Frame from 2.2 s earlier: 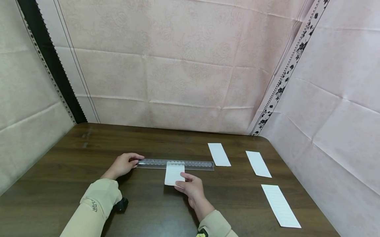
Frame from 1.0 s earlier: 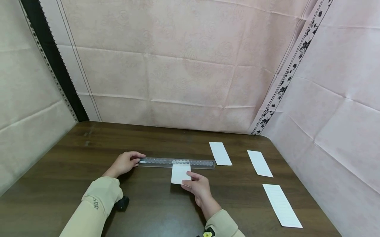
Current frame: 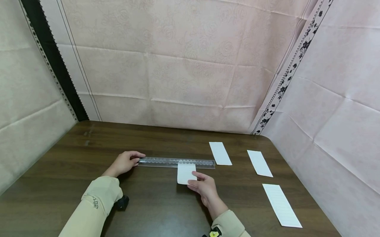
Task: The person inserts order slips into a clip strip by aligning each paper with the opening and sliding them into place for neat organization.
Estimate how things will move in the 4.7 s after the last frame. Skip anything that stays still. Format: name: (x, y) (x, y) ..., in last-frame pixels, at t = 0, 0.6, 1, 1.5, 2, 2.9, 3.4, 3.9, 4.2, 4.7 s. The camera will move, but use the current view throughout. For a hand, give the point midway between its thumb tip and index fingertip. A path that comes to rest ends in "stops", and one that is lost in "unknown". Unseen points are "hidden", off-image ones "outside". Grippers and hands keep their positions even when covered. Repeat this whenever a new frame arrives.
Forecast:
white paper order slip: (187, 172) (188, 172) (191, 172) (194, 172) (196, 173) (202, 173) (205, 173) (206, 173) (206, 174) (207, 177)
right hand: (189, 177) (191, 177) (193, 177) (196, 178) (199, 178) (204, 178) (207, 178) (209, 178) (210, 178) (214, 177)

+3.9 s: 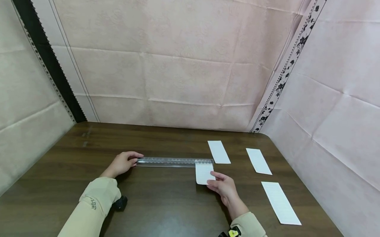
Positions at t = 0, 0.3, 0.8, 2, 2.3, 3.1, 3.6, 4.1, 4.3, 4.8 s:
right hand: (208, 177) (208, 177) (212, 176) (227, 161) (226, 157) (221, 158) (220, 159) (221, 162) (221, 162) (225, 162)

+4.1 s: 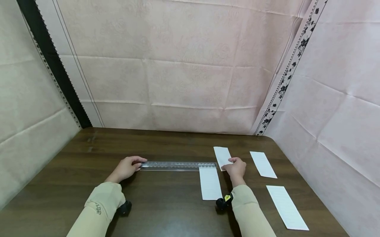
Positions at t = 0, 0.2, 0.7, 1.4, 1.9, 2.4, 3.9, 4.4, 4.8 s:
white paper order slip: (223, 158) (227, 158) (229, 155) (232, 154) (230, 155) (229, 155) (219, 155) (215, 155) (212, 154)
right hand: (225, 165) (225, 165) (229, 165) (231, 164) (230, 163) (230, 163) (220, 164) (217, 164) (214, 164)

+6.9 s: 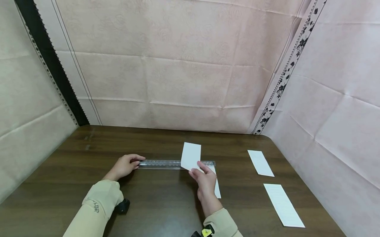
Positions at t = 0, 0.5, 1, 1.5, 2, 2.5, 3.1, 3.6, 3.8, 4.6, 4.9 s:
white paper order slip: (191, 157) (187, 158) (183, 160) (179, 162) (176, 163) (171, 166) (165, 168) (160, 170) (158, 171) (149, 176) (147, 179)
right hand: (193, 166) (189, 167) (185, 169) (181, 170) (178, 172) (174, 175) (167, 177) (163, 180) (160, 181) (152, 186) (149, 188)

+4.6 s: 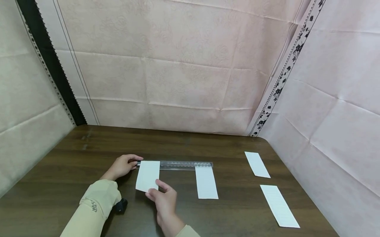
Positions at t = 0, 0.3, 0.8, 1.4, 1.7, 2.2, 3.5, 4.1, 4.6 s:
right hand: (150, 186) (148, 188) (146, 189) (147, 187) (146, 187) (147, 184) (152, 185) (156, 185) (158, 186)

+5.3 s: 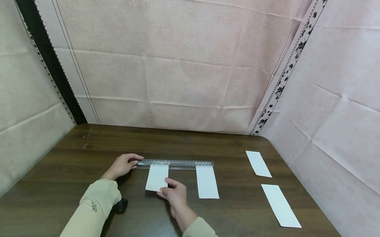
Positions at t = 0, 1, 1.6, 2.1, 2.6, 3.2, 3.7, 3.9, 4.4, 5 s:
white paper order slip: (157, 176) (162, 176) (165, 177) (167, 177) (170, 176) (172, 176) (175, 177) (176, 177) (179, 176) (183, 176)
right hand: (161, 185) (165, 185) (169, 185) (171, 185) (173, 185) (176, 185) (179, 185) (180, 185) (183, 185) (187, 184)

